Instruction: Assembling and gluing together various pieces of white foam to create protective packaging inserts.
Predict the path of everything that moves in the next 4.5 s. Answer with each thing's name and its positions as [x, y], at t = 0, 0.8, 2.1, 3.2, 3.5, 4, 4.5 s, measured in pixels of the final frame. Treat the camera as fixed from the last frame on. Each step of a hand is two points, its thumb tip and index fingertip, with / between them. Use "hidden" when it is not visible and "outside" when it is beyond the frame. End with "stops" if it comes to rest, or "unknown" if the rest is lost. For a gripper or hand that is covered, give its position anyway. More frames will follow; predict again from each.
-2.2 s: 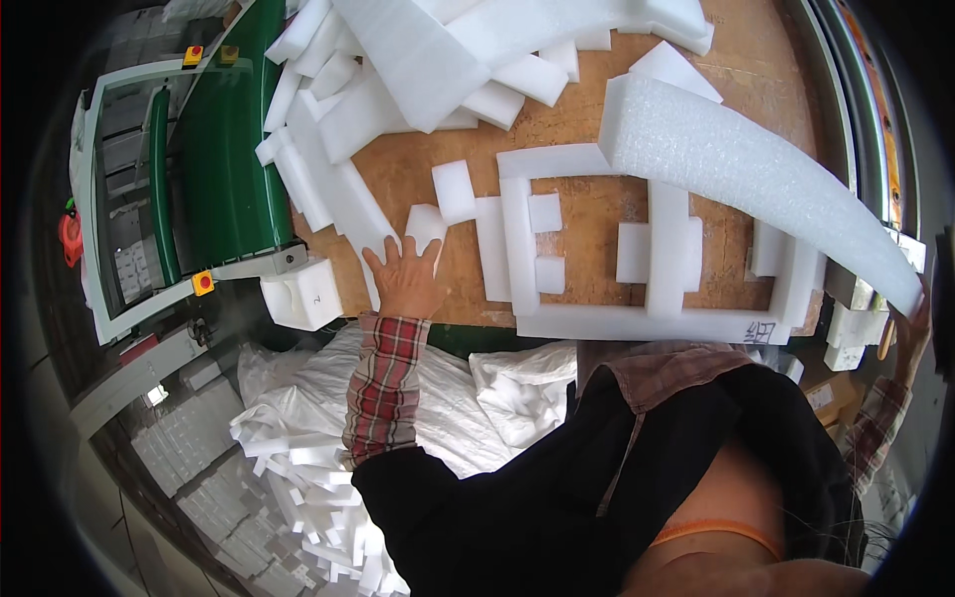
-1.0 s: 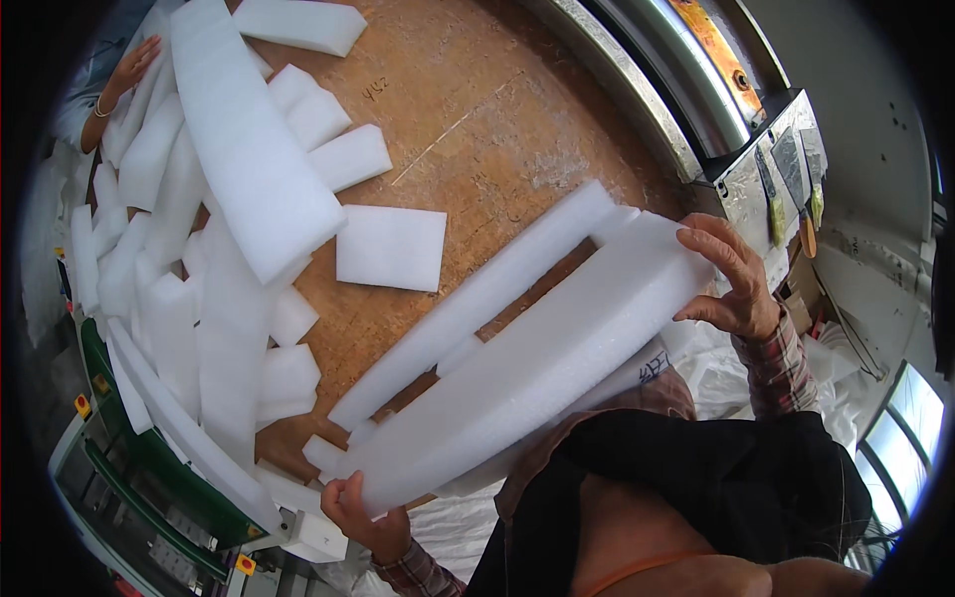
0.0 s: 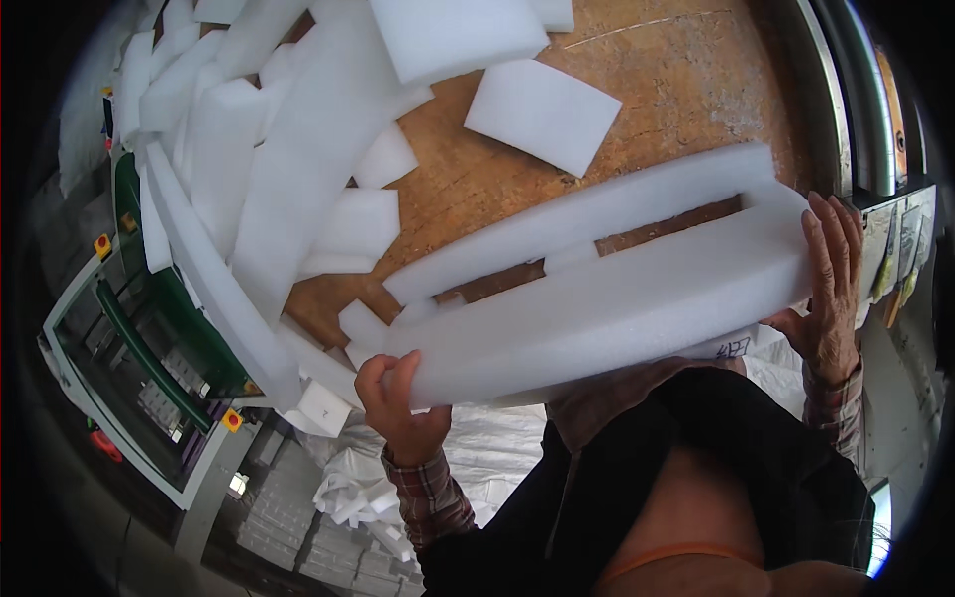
long wide white foam strip: [612, 310] [567, 321] [540, 324] [625, 294] [588, 297] [561, 288] [593, 252]
left hand: [436, 387]/[417, 357] [449, 374]/[425, 350] [401, 369]/[389, 336] [381, 367]/[392, 342] [397, 341]/[414, 322] [391, 333]/[404, 309] [380, 319]/[390, 293]
right hand: [758, 311]/[799, 218] [714, 340]/[753, 217] [735, 329]/[758, 222] [808, 262]/[790, 228] [808, 230]/[826, 171] [561, 295]/[560, 219] [629, 283]/[620, 226]

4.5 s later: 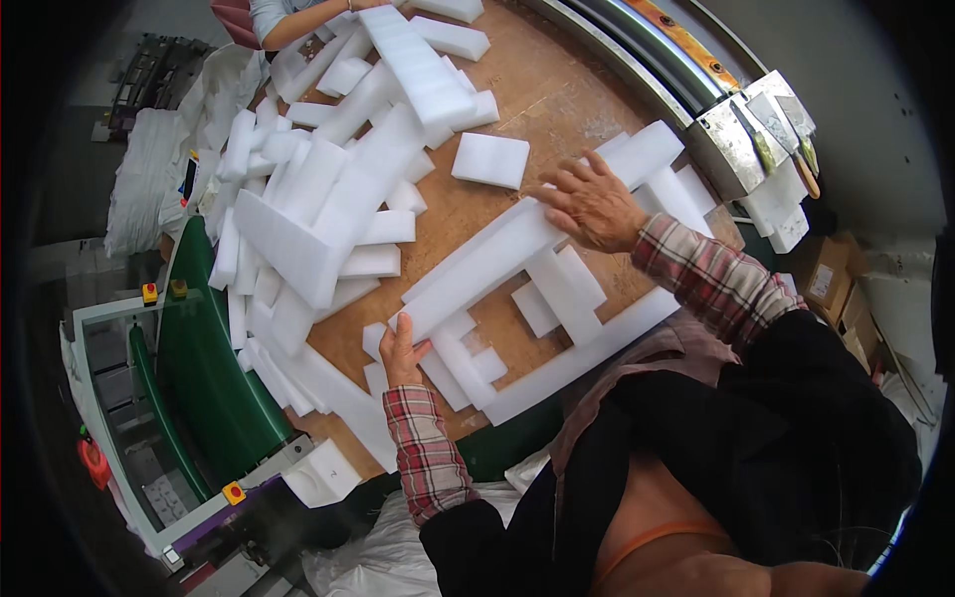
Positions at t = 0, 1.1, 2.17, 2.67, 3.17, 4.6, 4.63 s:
long wide white foam strip: [537, 227] [526, 237] [542, 241] [537, 233] [525, 240] [541, 267] [544, 267]
left hand: [401, 313]/[410, 313] [402, 302]/[414, 316] [418, 301]/[428, 304] [413, 291]/[420, 292] [414, 292]/[422, 295] [432, 334]/[439, 331] [432, 334]/[439, 332]
right hand: [550, 214]/[538, 191] [620, 139]/[630, 146] [625, 144]/[647, 151] [504, 220]/[530, 214] [512, 223]/[535, 209] [674, 156]/[675, 165] [674, 157]/[676, 165]

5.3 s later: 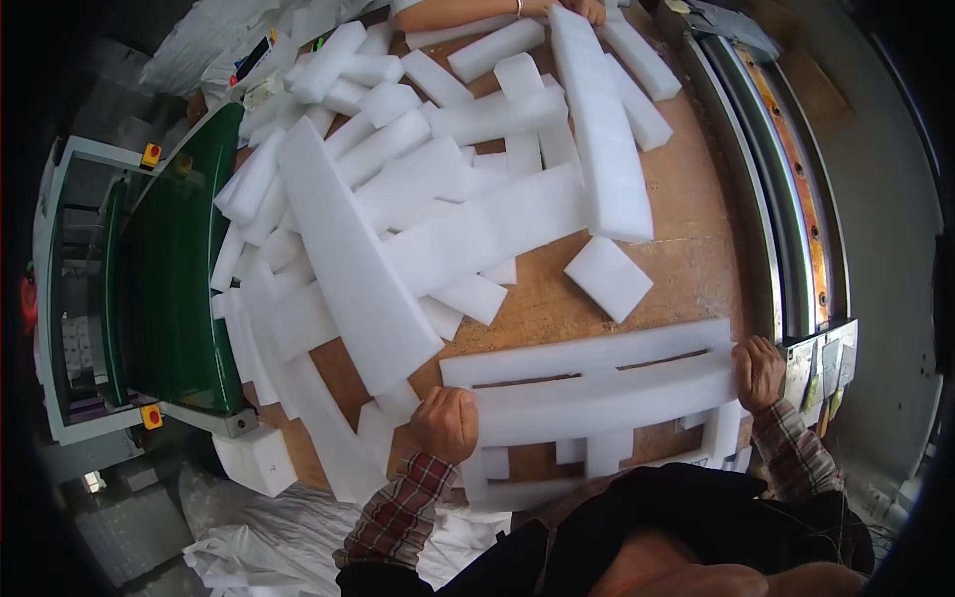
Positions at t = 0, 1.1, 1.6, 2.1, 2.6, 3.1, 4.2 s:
long wide white foam strip: [612, 403] [623, 388] [616, 388] [613, 385] [614, 399] [605, 378] [602, 355]
left hand: [468, 398]/[471, 400] [479, 390]/[480, 395] [470, 397]/[470, 400] [466, 391]/[465, 394] [468, 400]/[470, 402] [468, 384]/[467, 389] [463, 366]/[459, 372]
right hand: [743, 349]/[741, 353] [671, 352]/[678, 332] [670, 341]/[680, 317] [738, 340]/[745, 358] [745, 336]/[741, 356] [738, 333]/[738, 348] [727, 332]/[728, 333]

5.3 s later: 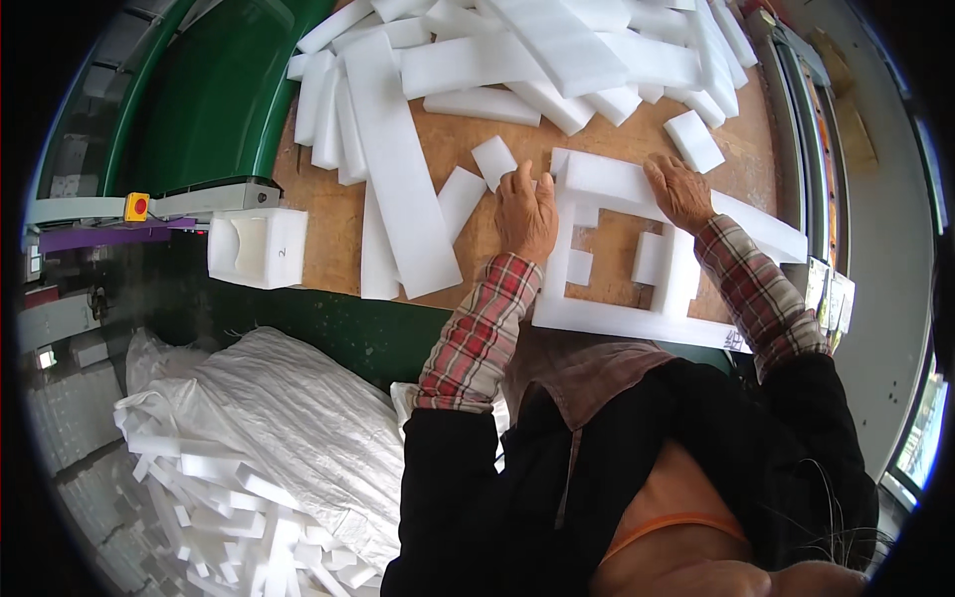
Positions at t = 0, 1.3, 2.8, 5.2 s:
long narrow white foam strip: [397, 157] [384, 140] [740, 158] [846, 243]
left hand: [555, 182]/[534, 167] [429, 264]/[383, 225] [654, 155]/[650, 130] [822, 217]/[827, 204]
right hand: [649, 167]/[654, 170] [621, 265]/[624, 264] [821, 194]/[820, 178] unknown

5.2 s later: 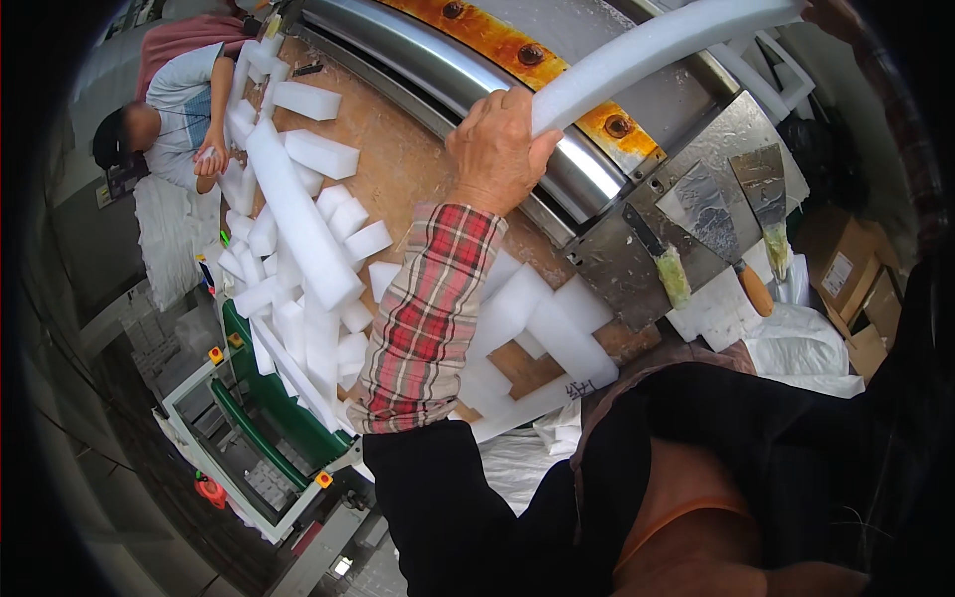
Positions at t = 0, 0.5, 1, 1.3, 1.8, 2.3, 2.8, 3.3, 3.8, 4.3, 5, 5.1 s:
long narrow white foam strip: [664, 37] [418, 263] [380, 391] [460, 421] [492, 404] [495, 414] [490, 406] [490, 402] [495, 400] [497, 410] [481, 411] [483, 411]
left hand: [548, 135]/[523, 114] [368, 357]/[347, 350] [355, 456]/[336, 450] [408, 458]/[391, 455] [430, 445]/[414, 440] unknown

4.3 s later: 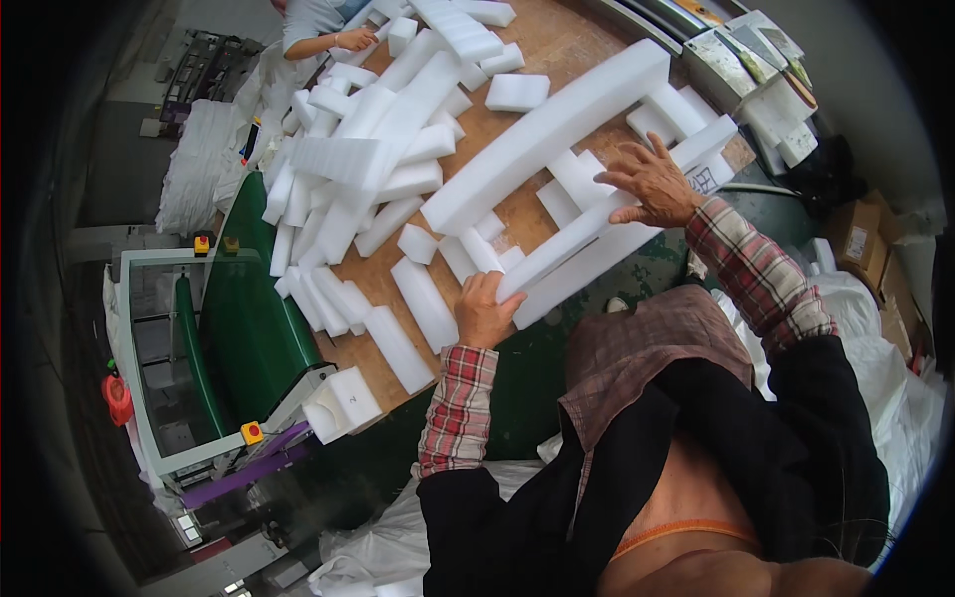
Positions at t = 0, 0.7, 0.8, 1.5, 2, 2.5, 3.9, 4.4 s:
long narrow white foam strip: [612, 209] [586, 220] [588, 222] [590, 223] [600, 219] [591, 224] [610, 255] [595, 256]
left hand: [520, 296]/[504, 284] [498, 289]/[485, 272] [501, 289]/[488, 272] [506, 295]/[493, 276] [503, 286]/[495, 280] [485, 294]/[493, 299] [502, 342]/[498, 329] [513, 356]/[504, 339]
right hand: [608, 224]/[605, 182] [619, 213]/[623, 175] [621, 214]/[624, 175] [623, 218]/[627, 179] [620, 221]/[625, 180] [664, 174]/[668, 136] [713, 185]/[713, 184] [686, 170]/[683, 171]

